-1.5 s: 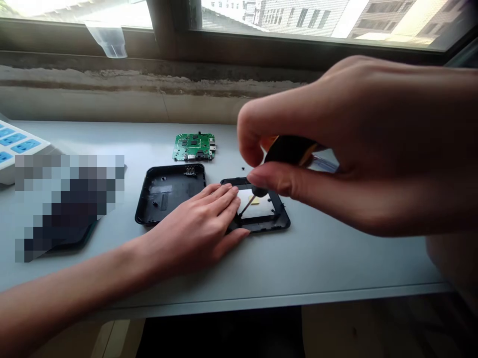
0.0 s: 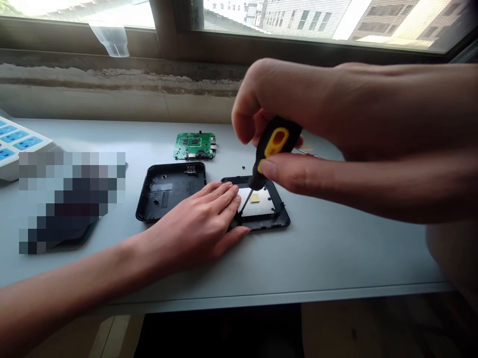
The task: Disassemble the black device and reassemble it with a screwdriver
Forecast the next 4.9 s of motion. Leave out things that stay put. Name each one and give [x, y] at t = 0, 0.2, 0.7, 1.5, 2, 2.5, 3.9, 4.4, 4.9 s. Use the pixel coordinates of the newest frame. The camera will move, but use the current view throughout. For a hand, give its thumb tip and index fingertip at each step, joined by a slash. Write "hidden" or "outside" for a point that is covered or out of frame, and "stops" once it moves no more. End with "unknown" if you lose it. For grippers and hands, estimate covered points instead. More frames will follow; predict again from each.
black and yellow screwdriver: [261, 171] [261, 168] [260, 173] [260, 163] [265, 168] [264, 163] [322, 107] [315, 113] [319, 156]
left hand: [247, 228]/[242, 203] [246, 229]/[242, 201] [245, 229]/[242, 201] [246, 228]/[243, 200] [245, 227]/[242, 201] [244, 218]/[242, 216] [236, 165]/[233, 174] [241, 155]/[234, 171] [255, 226]/[257, 205]
right hand: [248, 152]/[243, 147] [256, 138]/[271, 151] [242, 135]/[278, 147] [255, 166]/[248, 144] [247, 143]/[258, 142] [238, 164]/[255, 146] [297, 66]/[320, 75] [299, 81]/[314, 95] [323, 126]/[340, 136]

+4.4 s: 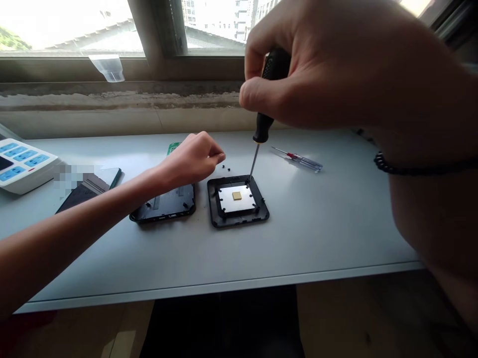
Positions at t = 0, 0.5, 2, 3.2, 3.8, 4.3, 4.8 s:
black and yellow screwdriver: [264, 121] [276, 155] [286, 157] [266, 152] [264, 158] [268, 152] [267, 157]
left hand: [223, 159]/[219, 174] [234, 219]/[238, 202] [232, 221]/[227, 213] [232, 222]/[230, 216] [233, 220]/[235, 207] [234, 224]/[238, 209] [232, 224]/[238, 209]
right hand: [246, 99]/[261, 108] [276, 131]/[287, 138] [294, 134]/[299, 146] [251, 151]/[300, 117] [248, 155]/[278, 152] [256, 128]/[264, 118] [259, 108]/[266, 113]

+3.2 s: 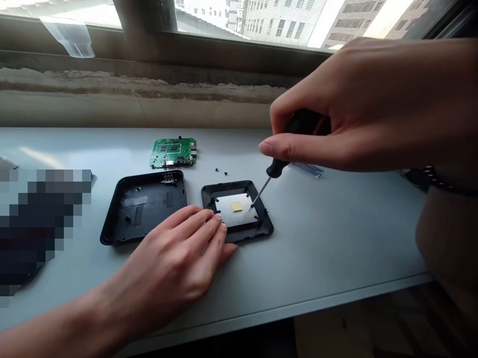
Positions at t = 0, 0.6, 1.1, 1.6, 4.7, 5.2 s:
left hand: [234, 245]/[230, 235] [235, 242]/[236, 223] stops
right hand: [263, 160]/[326, 120] [260, 167]/[299, 164] [271, 131]/[278, 117] [278, 105]/[282, 112] [264, 134]/[290, 140] unknown

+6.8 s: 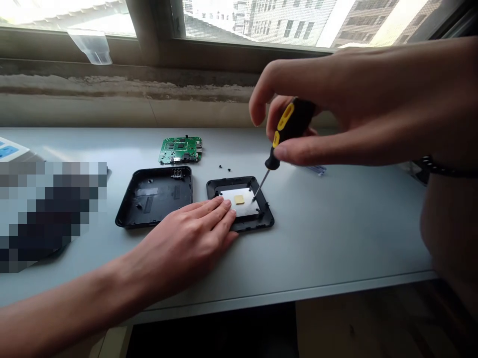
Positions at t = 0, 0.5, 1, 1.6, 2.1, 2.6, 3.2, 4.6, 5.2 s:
black and yellow screwdriver: hidden [280, 156] [287, 159] [299, 108] [283, 115] [271, 127] [278, 173] [261, 193] [261, 193]
small black screw: hidden [256, 203] [258, 195] hidden hidden hidden [218, 175] stops
left hand: [239, 233]/[239, 215] [234, 204]/[237, 207] [254, 197]/[250, 211] unknown

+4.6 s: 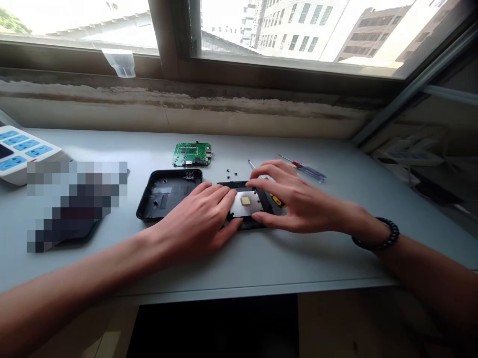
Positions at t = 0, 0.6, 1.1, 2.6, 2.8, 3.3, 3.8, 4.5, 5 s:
silver metal plate with yellow pad: [246, 203] [245, 203] [244, 203] [246, 206] [246, 205] [246, 200] [244, 201] [240, 193] [238, 191]
left hand: [240, 218]/[236, 205] [240, 218]/[234, 207] [238, 220]/[233, 205] [240, 223]/[236, 204] [241, 224]/[237, 203] [243, 217]/[234, 187] [240, 213]/[230, 189] [237, 209]/[228, 186] [235, 207]/[229, 182]
right hand: [256, 216]/[249, 190] [250, 218]/[249, 202] [249, 221]/[242, 202] [251, 217]/[247, 203] [252, 215]/[247, 202] [248, 215]/[246, 190] [246, 218]/[242, 186] [250, 208]/[243, 177] [251, 206]/[243, 176]

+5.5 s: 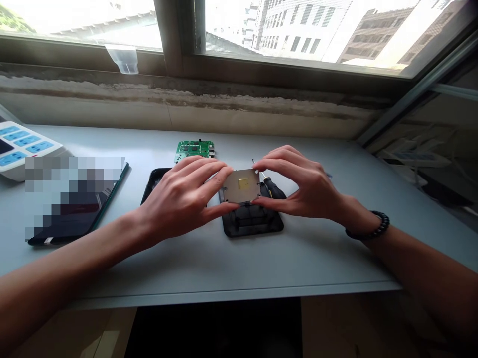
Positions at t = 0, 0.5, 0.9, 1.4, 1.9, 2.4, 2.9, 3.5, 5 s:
left hand: [236, 204]/[233, 177] [236, 203]/[233, 176] [235, 204]/[231, 176] [232, 196]/[227, 172] [232, 197]/[227, 172] [230, 198]/[228, 172] [230, 197]/[228, 173] [229, 192]/[232, 175] [240, 206]/[224, 184]
right hand: [255, 198]/[251, 174] [254, 196]/[252, 171] [252, 198]/[251, 172] [253, 193]/[253, 170] [253, 193]/[253, 172] [253, 195]/[253, 173] [252, 194]/[253, 174] [256, 191]/[251, 169] [254, 211]/[250, 187]

